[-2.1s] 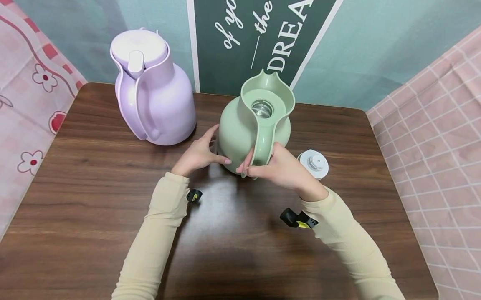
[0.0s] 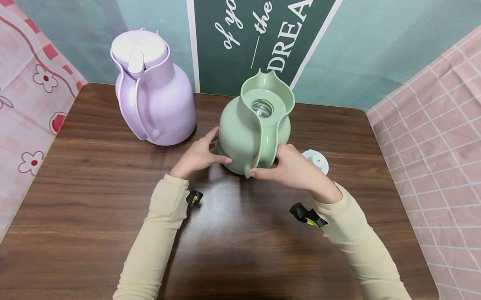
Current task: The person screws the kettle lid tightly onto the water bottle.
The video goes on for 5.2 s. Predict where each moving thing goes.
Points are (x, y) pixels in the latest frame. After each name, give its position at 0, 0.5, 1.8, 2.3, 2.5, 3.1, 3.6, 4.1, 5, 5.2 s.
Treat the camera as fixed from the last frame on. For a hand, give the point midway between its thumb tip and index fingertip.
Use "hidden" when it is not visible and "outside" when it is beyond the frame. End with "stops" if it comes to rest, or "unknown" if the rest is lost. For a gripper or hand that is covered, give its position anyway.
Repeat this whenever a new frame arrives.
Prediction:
green and white kettle lid: (316, 162) (316, 162) (316, 162) (316, 162) (310, 164) (308, 163) (308, 163) (314, 158) (328, 128) (330, 122)
left hand: (230, 141) (229, 158) (258, 181) stops
right hand: (257, 171) (267, 175) (323, 159) (321, 163) (319, 162) (316, 161) (314, 160) (319, 155) (334, 128) (336, 121)

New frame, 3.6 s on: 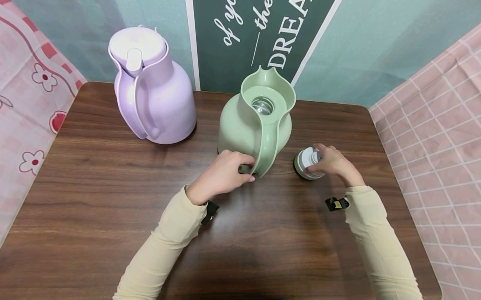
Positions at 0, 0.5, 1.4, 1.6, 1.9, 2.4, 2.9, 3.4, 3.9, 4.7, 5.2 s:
green and white kettle lid: (310, 163) (315, 158) (330, 129) (332, 123) (336, 105) (337, 75) (307, 67) (279, 77) (273, 86) stops
right hand: (315, 158) (320, 153) (336, 126) (338, 119) (346, 103) (346, 73) (321, 62) (294, 76) (289, 89) (290, 86) (287, 83)

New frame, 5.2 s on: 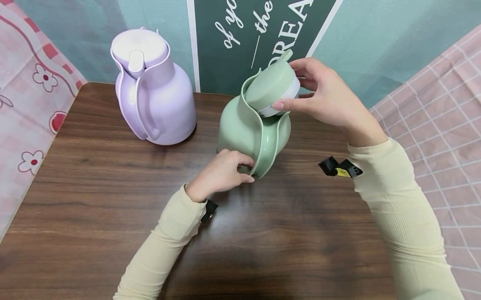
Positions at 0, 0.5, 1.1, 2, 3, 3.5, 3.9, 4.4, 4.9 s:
right hand: (287, 85) (291, 93) (298, 96) (295, 80) (278, 84) (279, 82) (277, 85) (277, 89) (285, 90)

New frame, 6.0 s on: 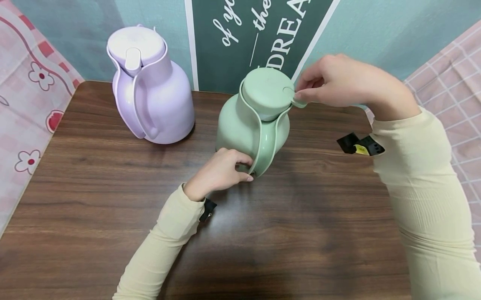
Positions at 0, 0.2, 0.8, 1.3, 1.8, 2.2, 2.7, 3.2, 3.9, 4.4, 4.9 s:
right hand: (304, 97) (307, 97) (301, 94) (292, 90) (292, 89) (291, 88) (292, 93) (293, 89) stops

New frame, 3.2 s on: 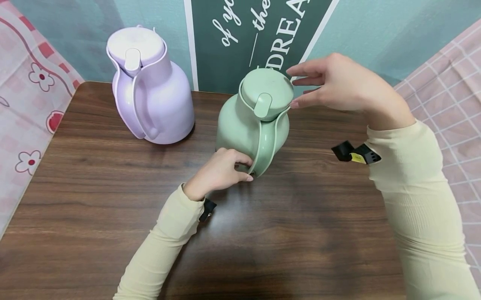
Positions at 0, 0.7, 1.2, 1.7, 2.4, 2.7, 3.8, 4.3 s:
right hand: (293, 89) (290, 92) (291, 92) (289, 89) (290, 89) (290, 89) (286, 90) (284, 102)

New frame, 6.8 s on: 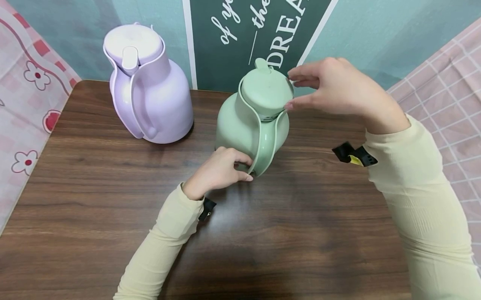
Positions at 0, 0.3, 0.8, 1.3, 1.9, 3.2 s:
right hand: (290, 91) (287, 90) (288, 98) (287, 92) (290, 101) (295, 95)

